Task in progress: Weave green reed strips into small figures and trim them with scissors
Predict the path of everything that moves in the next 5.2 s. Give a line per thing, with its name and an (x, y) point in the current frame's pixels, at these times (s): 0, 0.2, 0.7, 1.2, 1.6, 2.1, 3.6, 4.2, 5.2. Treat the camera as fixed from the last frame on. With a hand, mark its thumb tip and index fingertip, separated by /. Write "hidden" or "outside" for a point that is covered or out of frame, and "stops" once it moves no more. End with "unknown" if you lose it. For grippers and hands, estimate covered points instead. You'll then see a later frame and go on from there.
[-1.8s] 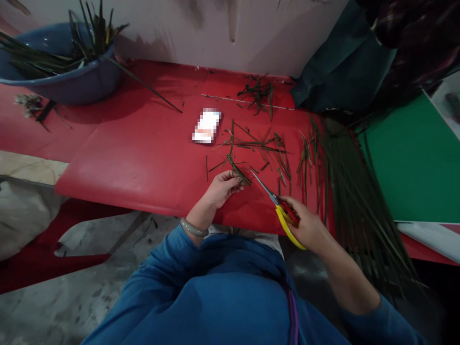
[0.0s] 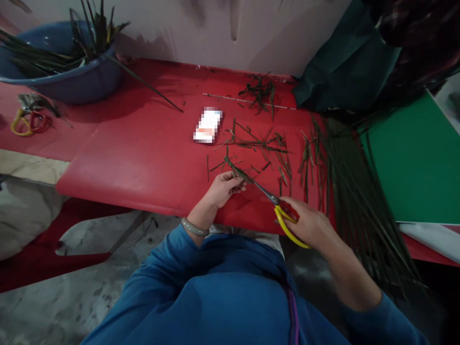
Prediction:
small woven green reed figure: (237, 172) (239, 173) (241, 175) (248, 177) (249, 181) (247, 178) (261, 169) (251, 168) (254, 171)
scissors with red and yellow handles: (281, 207) (286, 196) (299, 199) stops
left hand: (243, 178)/(242, 179) (244, 179)/(244, 179) (249, 185)/(248, 185) (248, 187)/(248, 187) (248, 192)/(246, 192) (246, 193)/(245, 193) (256, 177)/(252, 178) (252, 175)/(247, 176) (247, 172)/(248, 172)
right hand: (280, 216)/(279, 198) (292, 202)/(291, 188) (252, 185)/(249, 187) (257, 182)/(253, 183) (261, 179)/(258, 180) (268, 172)/(264, 172) (266, 161)/(264, 160) (257, 169)/(253, 167) (256, 171)/(255, 170)

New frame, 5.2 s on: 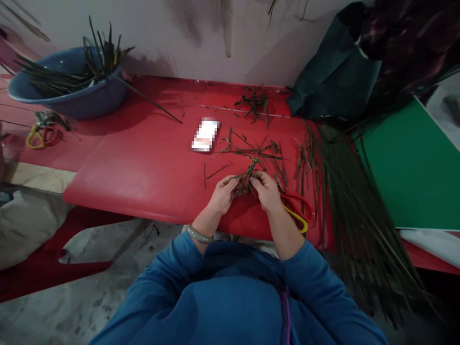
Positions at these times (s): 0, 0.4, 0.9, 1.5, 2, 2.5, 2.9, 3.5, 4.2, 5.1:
small woven green reed figure: (247, 178) (248, 176) (238, 174) (239, 171) (240, 171) (233, 176) (240, 178) (235, 177) (238, 180) (245, 178)
left hand: (240, 179)/(242, 179) (246, 185)/(246, 184) (243, 183)/(238, 182) (240, 180)/(238, 179) (237, 178)/(236, 179) (229, 174)/(228, 177) (235, 177)/(233, 181) (240, 180)/(238, 176) (240, 182)/(242, 178) (247, 184)/(247, 182)
right hand: (250, 178)/(249, 177) (249, 179)/(248, 178) (249, 178)/(251, 173) (249, 177)/(249, 181) (248, 177)/(249, 180) (240, 184)/(243, 188) (250, 177)/(248, 176) (248, 183)/(243, 182) (246, 179)/(241, 173) (251, 177)/(252, 180)

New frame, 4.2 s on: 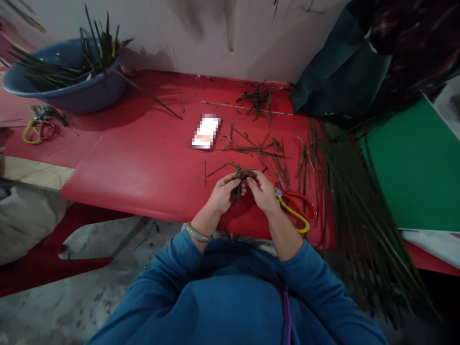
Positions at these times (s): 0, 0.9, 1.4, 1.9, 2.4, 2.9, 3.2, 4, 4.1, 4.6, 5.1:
left hand: (242, 181)/(244, 176) (249, 183)/(249, 181) (245, 179)/(246, 183) (248, 182)/(249, 185) (247, 182)/(249, 183) (245, 182)/(241, 178) stops
right hand: (248, 178)/(243, 172) (253, 176)/(254, 178) (249, 178)/(251, 178) (253, 177)/(253, 177) (251, 177)/(251, 177) (248, 177)/(247, 177) (247, 179)/(246, 179) (245, 179)/(244, 180) (246, 178)/(244, 179) (249, 176)/(248, 178) (245, 181)/(243, 180)

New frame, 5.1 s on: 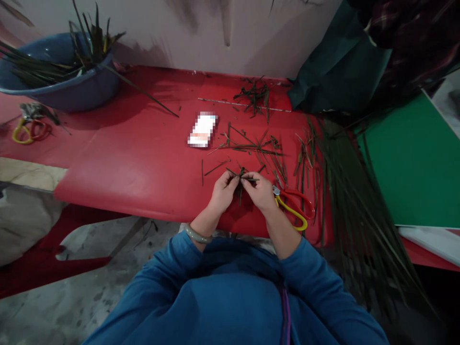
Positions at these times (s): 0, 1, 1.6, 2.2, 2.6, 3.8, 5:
right hand: (243, 179)/(241, 178) (243, 178)/(242, 178) (243, 178)/(243, 178) (247, 175)/(246, 176) (255, 171)/(253, 172) (249, 180)/(245, 179) (248, 181)/(246, 183)

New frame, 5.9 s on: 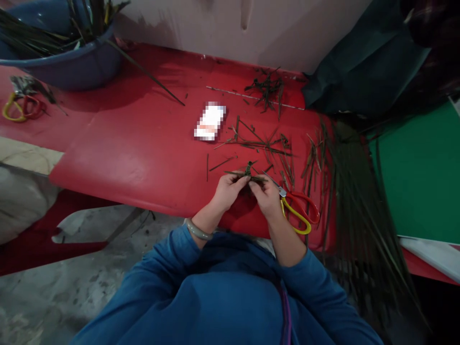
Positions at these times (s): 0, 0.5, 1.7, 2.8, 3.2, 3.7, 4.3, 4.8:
small woven green reed figure: (247, 175) (247, 180) (248, 180) (247, 182) (261, 179) (251, 180) (250, 176) (250, 174)
left hand: (250, 178)/(251, 179) (245, 175)/(244, 179) (243, 175)/(251, 175) (252, 185)/(250, 181) (252, 186)/(254, 183) (244, 177)/(240, 179) (248, 178)/(252, 181) (250, 179)/(249, 184)
right hand: (250, 182)/(249, 180) (254, 183)/(253, 188) (256, 181)/(255, 180) (248, 188)/(250, 180) (261, 180)/(264, 174) (251, 184)/(254, 180) (256, 180)/(253, 179) (258, 179)/(255, 179)

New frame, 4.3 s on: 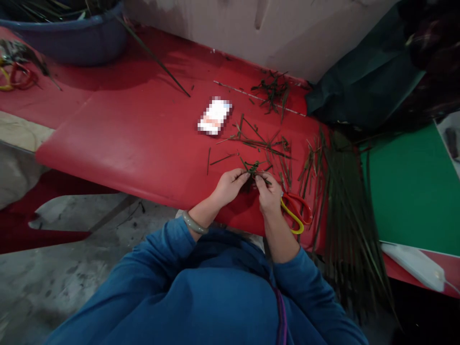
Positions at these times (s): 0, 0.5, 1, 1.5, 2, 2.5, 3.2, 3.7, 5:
small woven green reed figure: (252, 172) (252, 171) (252, 170) (249, 169) (253, 172) (247, 172) (242, 168) stops
scissors with red and yellow handles: (290, 206) (290, 206) (290, 206) (290, 206) (290, 206) (290, 206) (283, 199) (298, 205) (300, 211)
left hand: (250, 174)/(252, 178) (252, 175)/(250, 180) (251, 174)/(246, 181) (251, 174)/(249, 178) (253, 178)/(247, 184) (252, 179)/(247, 183) (248, 175)/(243, 179) (248, 173)/(247, 175) (250, 177)/(243, 183)
right hand: (257, 177)/(253, 176) (258, 176)/(256, 176) (264, 176)/(262, 178) (270, 175)/(266, 176) (279, 187)/(275, 182) (263, 184)/(259, 186) (286, 209)/(288, 195) (296, 213)/(291, 193) (292, 219)/(293, 196)

